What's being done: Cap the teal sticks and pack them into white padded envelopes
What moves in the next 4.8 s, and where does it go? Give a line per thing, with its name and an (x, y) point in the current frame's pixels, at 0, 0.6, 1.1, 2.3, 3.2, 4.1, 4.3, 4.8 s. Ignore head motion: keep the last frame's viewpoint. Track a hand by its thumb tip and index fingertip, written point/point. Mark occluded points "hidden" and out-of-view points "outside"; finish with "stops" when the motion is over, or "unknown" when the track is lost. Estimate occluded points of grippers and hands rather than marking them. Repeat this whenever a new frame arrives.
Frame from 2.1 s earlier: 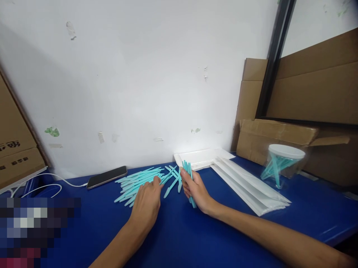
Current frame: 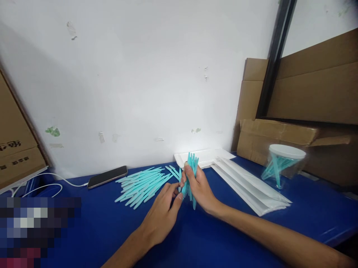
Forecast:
bundle of teal sticks: (191, 179) (186, 188) (185, 184) (188, 188) (192, 185) (194, 182) (194, 182) (203, 167)
white padded envelope: (204, 156) (204, 156) (204, 156) (204, 156) (204, 156) (203, 146) (187, 133) (165, 160)
left hand: (181, 192)/(186, 189) (175, 191)/(184, 188) (185, 207)/(183, 200) (187, 205)/(190, 207) (169, 191)/(177, 191) (178, 144)/(177, 147) (165, 127)/(164, 128) (160, 143)/(159, 142)
right hand: (186, 165)/(184, 175) (180, 173)/(179, 187) (178, 175)/(177, 181) (177, 174)/(184, 190) (178, 168)/(189, 181) (178, 169)/(186, 181) (180, 171)/(190, 184) (188, 160)/(181, 146)

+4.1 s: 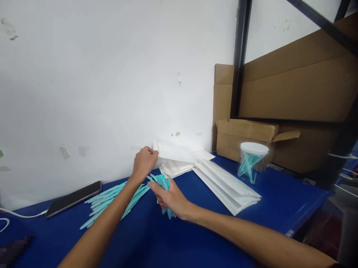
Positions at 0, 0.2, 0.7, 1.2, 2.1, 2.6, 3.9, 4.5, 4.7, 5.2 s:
bundle of teal sticks: (166, 195) (164, 195) (169, 180) (176, 178) (135, 140) (127, 139) hidden hidden hidden hidden
white padded envelope: (178, 153) (156, 143) (112, 184) (133, 190) (65, 253) (54, 260) (84, 220) (73, 234) (70, 236) (39, 264)
left hand: (154, 152)/(154, 156) (133, 138)/(134, 139) (114, 161)/(117, 158) (149, 208)/(150, 163) (111, 243)/(142, 192) (108, 253)/(141, 199) (98, 172)/(105, 157) (85, 174)/(89, 170) (89, 171)/(90, 176) (84, 176)/(94, 179)
right hand: (148, 183)/(159, 195) (148, 186)/(161, 198) (152, 175)/(146, 159) (152, 178)/(160, 176) (123, 90)/(147, 131) (120, 75)/(136, 134) (121, 171)/(118, 163) (133, 161)/(120, 170) (116, 166)/(128, 170) (112, 173)/(79, 190)

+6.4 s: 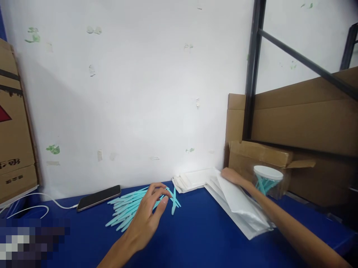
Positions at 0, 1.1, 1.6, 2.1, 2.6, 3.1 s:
white padded envelope: (241, 199) (237, 198) (240, 201) (235, 205) (234, 209) (246, 203)
left hand: (168, 195)/(175, 196) (171, 204)/(175, 212) (171, 206)/(176, 214) (173, 206)/(177, 215) (174, 208)/(178, 216) (173, 210)/(179, 216)
right hand: (216, 169)/(216, 168) (219, 171)/(222, 178) (224, 175)/(228, 181) (219, 177)/(222, 179) (209, 191)/(218, 186) (223, 195)/(215, 182)

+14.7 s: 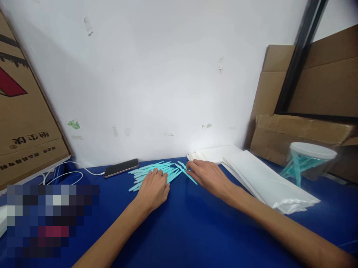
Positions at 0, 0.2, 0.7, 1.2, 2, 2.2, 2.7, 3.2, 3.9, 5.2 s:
teal stick: (180, 180) (178, 179) (187, 192) (195, 201) (194, 200) (193, 200) (192, 199) (167, 204) stops
teal stick: (189, 172) (189, 172) (187, 170) (191, 175) (189, 172) (189, 172) (194, 192) (189, 193) (181, 195) (181, 195)
teal stick: (186, 173) (186, 173) (184, 172) (188, 175) (186, 172) (186, 172) (192, 194) (172, 196) (169, 197) (169, 197)
left hand: (168, 183)/(166, 183) (168, 183)/(166, 184) (179, 190)/(185, 193) (168, 182)/(163, 179) (165, 184)/(164, 182) (165, 185)/(164, 185) (164, 185)/(164, 185) (166, 185)/(166, 185) (159, 180)/(161, 184) (161, 181)/(158, 185)
right hand: (189, 171)/(189, 171) (191, 172)/(193, 173) (193, 182)/(185, 173) (194, 191)/(196, 193) (200, 180)/(193, 178) (207, 182)/(194, 175) (205, 185)/(197, 185) (190, 195)/(180, 195) (185, 199)/(184, 200) (182, 202)/(182, 203)

